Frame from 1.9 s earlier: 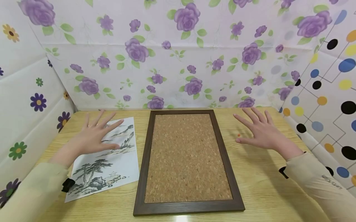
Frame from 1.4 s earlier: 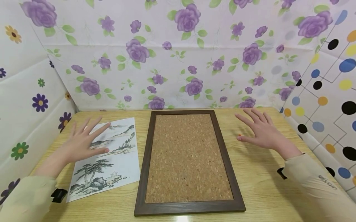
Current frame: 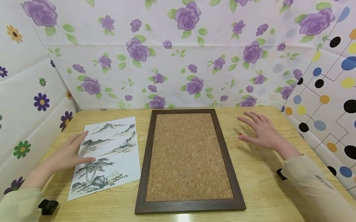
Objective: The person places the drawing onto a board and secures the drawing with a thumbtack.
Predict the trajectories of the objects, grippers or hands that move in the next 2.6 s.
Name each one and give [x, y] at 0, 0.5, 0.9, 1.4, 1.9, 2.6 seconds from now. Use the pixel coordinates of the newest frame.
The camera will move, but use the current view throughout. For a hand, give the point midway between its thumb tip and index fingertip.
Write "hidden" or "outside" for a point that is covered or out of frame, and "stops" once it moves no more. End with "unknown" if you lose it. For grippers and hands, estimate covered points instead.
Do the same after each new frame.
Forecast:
left hand: [93, 143] [89, 146] [90, 145] [89, 149] [83, 149] [83, 151]

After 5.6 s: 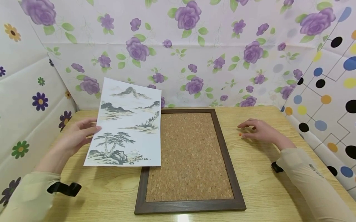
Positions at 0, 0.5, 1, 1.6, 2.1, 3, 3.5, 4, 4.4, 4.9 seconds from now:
landscape drawing on white paper: [127, 124] [144, 124] [160, 129] [174, 135] [180, 139] [185, 147] [186, 151] stops
left hand: [102, 124] [121, 124] [134, 129] [147, 134] [152, 137] [158, 141] [158, 143] stops

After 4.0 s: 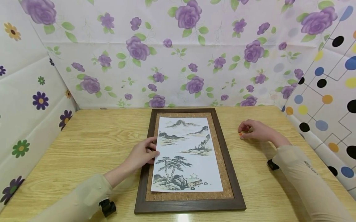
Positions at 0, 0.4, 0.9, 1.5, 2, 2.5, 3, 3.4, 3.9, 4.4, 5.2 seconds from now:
small orange thumbtack: [241, 134] [241, 134] [241, 134] [241, 133] [240, 134] [240, 133] [240, 133] [235, 128] [222, 117] [204, 112] [189, 112]
right hand: [236, 134] [236, 134] [236, 134] [236, 134] [236, 134] [237, 133] [236, 132] [233, 127] [220, 117] [202, 112] [187, 112]

